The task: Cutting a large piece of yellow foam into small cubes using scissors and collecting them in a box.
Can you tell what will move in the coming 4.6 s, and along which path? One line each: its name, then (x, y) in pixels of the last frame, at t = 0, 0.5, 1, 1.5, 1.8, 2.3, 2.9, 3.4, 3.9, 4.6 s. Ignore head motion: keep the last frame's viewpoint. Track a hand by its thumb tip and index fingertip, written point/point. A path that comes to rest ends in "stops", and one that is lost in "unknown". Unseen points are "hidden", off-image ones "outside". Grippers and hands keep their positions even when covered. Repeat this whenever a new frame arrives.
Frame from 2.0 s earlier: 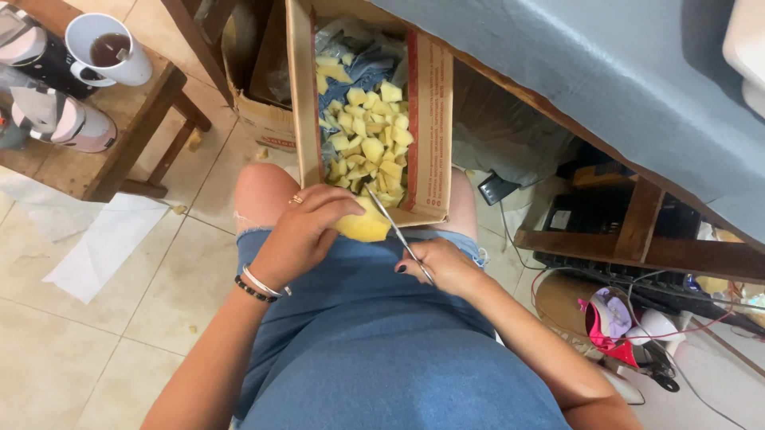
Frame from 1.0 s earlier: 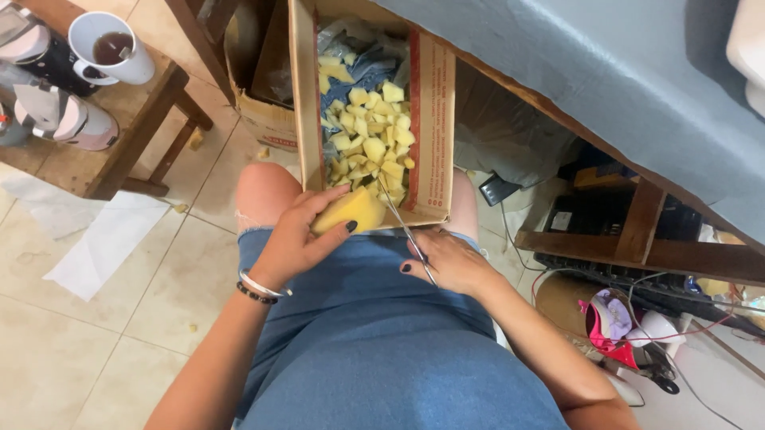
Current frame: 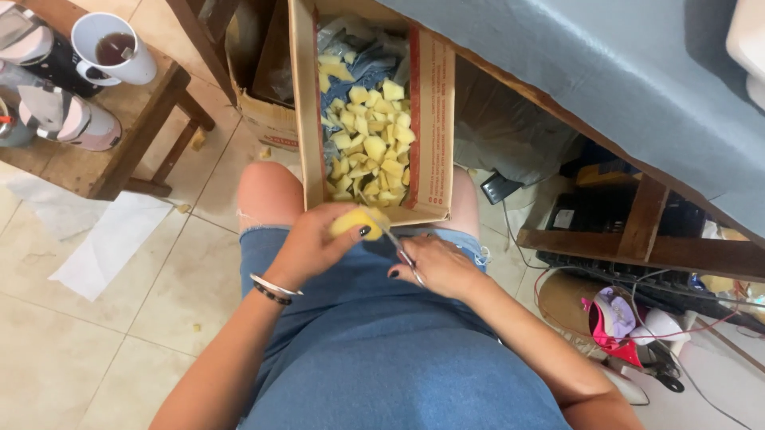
metal scissors: (393, 240) (395, 226) (397, 238) (392, 234) (395, 239) (393, 225) (396, 240) (390, 234) (393, 234) (405, 230)
small yellow foam piece: (360, 223) (354, 212) (360, 223) (361, 219) (363, 224) (353, 208) (364, 221) (358, 217) (365, 221) (360, 211)
left hand: (366, 231)/(361, 210) (363, 220)/(356, 189) (359, 231)/(361, 204) (360, 227)/(360, 210) (364, 227)/(363, 211) (354, 218)/(351, 195) (369, 231)/(364, 205) (366, 221)/(361, 203) (369, 224)/(367, 206) (364, 232)/(356, 178)
right hand: (388, 272)/(407, 263) (391, 254)/(407, 254) (388, 273)/(413, 242) (387, 263)/(415, 259) (390, 269)/(411, 260) (388, 255)/(409, 255) (390, 279)/(412, 260) (385, 263)/(405, 261) (384, 261)/(404, 255) (397, 273)/(420, 250)

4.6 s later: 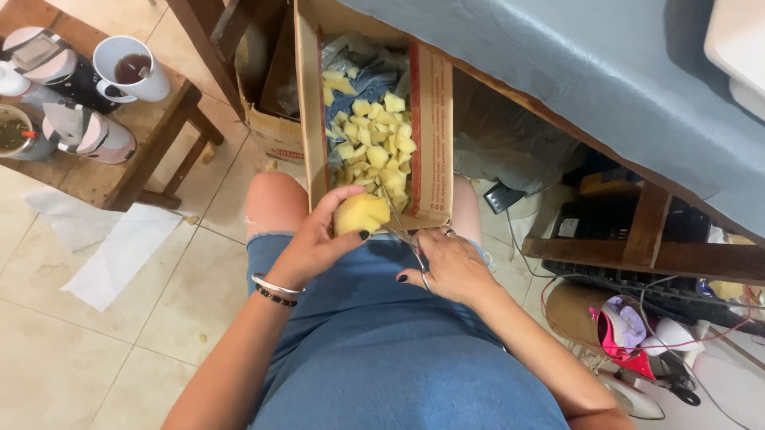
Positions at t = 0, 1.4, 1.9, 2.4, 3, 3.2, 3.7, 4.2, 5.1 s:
metal scissors: (406, 235) (409, 239) (398, 245) (401, 233) (397, 242) (393, 234) (404, 239) (393, 235) (390, 240)
small yellow foam piece: (361, 215) (362, 224) (378, 235) (357, 213) (371, 227) (364, 219) (357, 209) (358, 219) (362, 219)
left hand: (365, 234)/(358, 183) (352, 232)/(360, 197) (373, 246)/(374, 222) (356, 220)/(352, 188) (371, 235)/(374, 218) (362, 224)/(365, 209) (352, 221)/(351, 193) (365, 230)/(363, 197) (367, 229)/(367, 220)
right hand: (399, 276)/(421, 255) (399, 273)/(422, 259) (386, 284)/(408, 257) (395, 261)/(412, 255) (386, 278)/(407, 256) (389, 261)/(412, 257) (397, 277)/(418, 256) (385, 258)/(402, 259) (385, 264)/(407, 264)

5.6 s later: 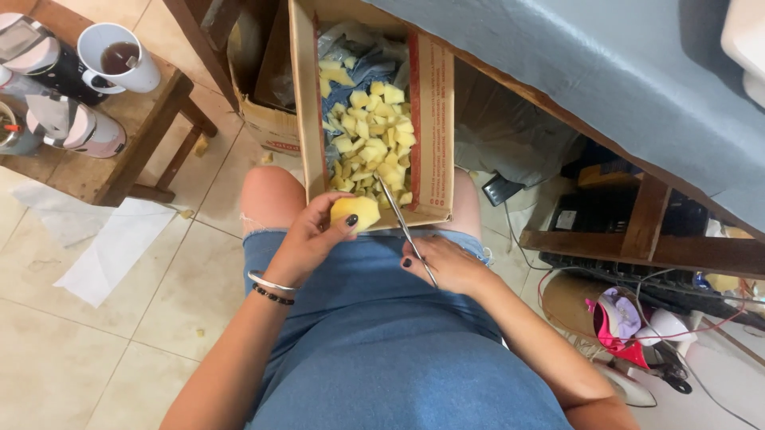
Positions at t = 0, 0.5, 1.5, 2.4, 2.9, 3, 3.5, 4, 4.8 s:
metal scissors: (404, 228) (387, 234) (388, 234) (390, 236) (402, 238) (395, 241) (389, 234) (394, 244) (391, 248)
small yellow foam piece: (355, 213) (363, 218) (364, 213) (366, 216) (355, 209) (368, 223) (362, 215) (377, 222) (369, 216)
left hand: (356, 218)/(355, 195) (365, 220)/(361, 201) (369, 223)/(367, 206) (358, 222)/(354, 202) (356, 223)/(355, 202) (361, 240)/(363, 227) (360, 229)/(359, 210) (376, 233)/(373, 219) (361, 229)/(342, 209)
right hand: (399, 259)/(412, 262) (382, 265)/(398, 264) (382, 258)/(404, 259) (381, 259)/(402, 258) (396, 274)/(418, 253) (391, 280)/(412, 255) (386, 263)/(408, 264) (382, 279)/(404, 257) (381, 282)/(403, 267)

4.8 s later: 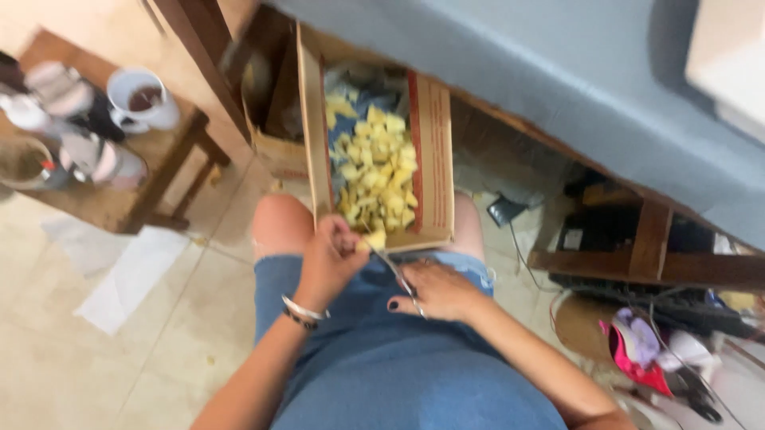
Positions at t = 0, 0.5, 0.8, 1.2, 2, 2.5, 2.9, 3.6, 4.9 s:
metal scissors: (394, 270) (402, 264) (450, 251) (476, 256) (498, 287) (464, 326) (431, 309) (415, 277) (417, 281)
small yellow foam piece: (373, 240) (355, 226) hidden hidden hidden hidden hidden hidden hidden
large yellow foam sheet: hidden outside outside outside outside (290, 180) (294, 190) (296, 183) (309, 173)
left hand: (365, 252)/(347, 233) (354, 234)/(342, 222) (379, 142)/(382, 119) outside (369, 77)/outside (374, 267)/(359, 219) (395, 253)/(373, 213) (395, 250)/(370, 208) (393, 251)/(370, 206)
right hand: (385, 304)/(407, 289) (389, 283)/(421, 299) (431, 282)/(447, 278) (453, 284)/(458, 282) (467, 299)/(465, 297) (440, 341)/(449, 321) (405, 337)/(419, 295) (400, 293)/(416, 286) (402, 290)/(420, 298)

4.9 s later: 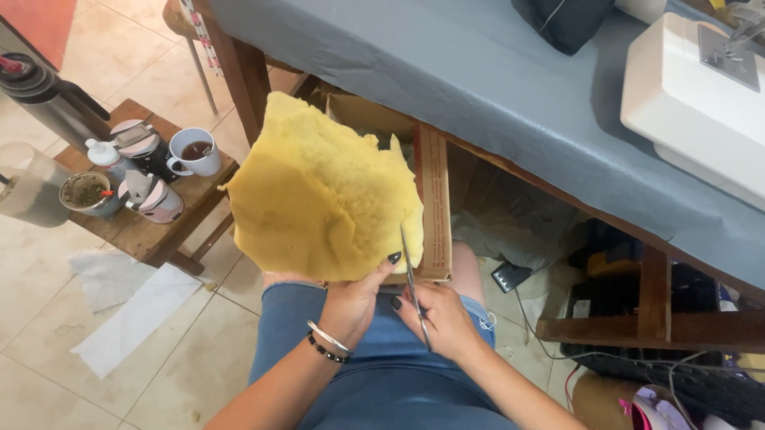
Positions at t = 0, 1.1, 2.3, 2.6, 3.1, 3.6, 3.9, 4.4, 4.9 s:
metal scissors: (410, 275) (426, 286) (394, 261) (390, 251) (403, 276) (525, 68) (526, 46) stops
large yellow foam sheet: (325, 195) (374, 197) (341, 200) (351, 191) (347, 181) (324, 188) (333, 182) (386, 218) (356, 239)
left hand: (391, 259)/(374, 224) (417, 269)/(403, 236) (359, 247)/(355, 275) (357, 234)/(362, 221) (367, 232)/(362, 209) (374, 256)/(375, 246) (393, 261)/(373, 224) (395, 305)/(407, 268) (338, 317)/(339, 328)
right hand: (399, 299)/(415, 312) (420, 305)/(430, 325) (403, 272)/(406, 276) (405, 278)/(416, 303) (428, 317)/(438, 315) (545, 108)/(562, 98) (429, 251)/(420, 193) (433, 310)/(439, 308) (447, 311)/(481, 314)

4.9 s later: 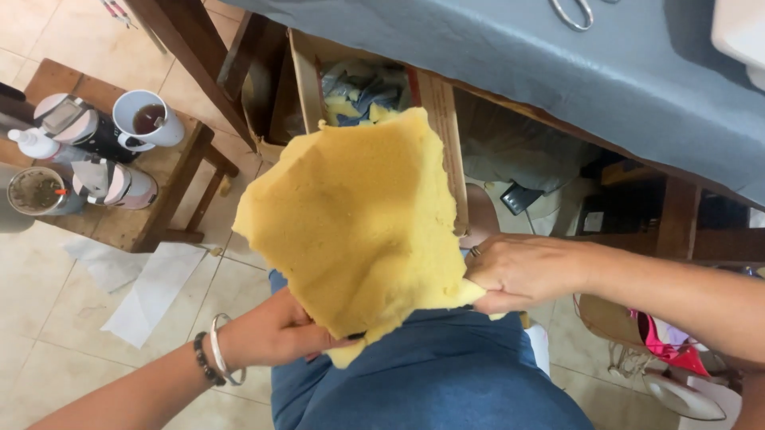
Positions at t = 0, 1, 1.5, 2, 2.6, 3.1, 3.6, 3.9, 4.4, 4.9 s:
metal scissors: (571, 10) (571, 10) (571, 10) (571, 10) (571, 10) outside (609, 47) (609, 65) (466, 276) (414, 263)
large yellow foam sheet: (353, 227) (401, 345) (379, 115) outside outside outside hidden hidden hidden hidden
yellow foam strip: hidden hidden (485, 192) (426, 176) (426, 204) (366, 257) (353, 277) (361, 274) (377, 262) (381, 263)
left hand: (346, 334)/(348, 344) (446, 308)/(437, 270) unknown
right hand: (467, 307)/(504, 303) (425, 288)/(440, 292) (450, 245)/(443, 211) (418, 213)/(427, 146) (460, 181)/(447, 147) outside (627, 55)/(659, 50) (633, 101)/(665, 59) (464, 304)/(463, 265) (420, 296)/(439, 279)

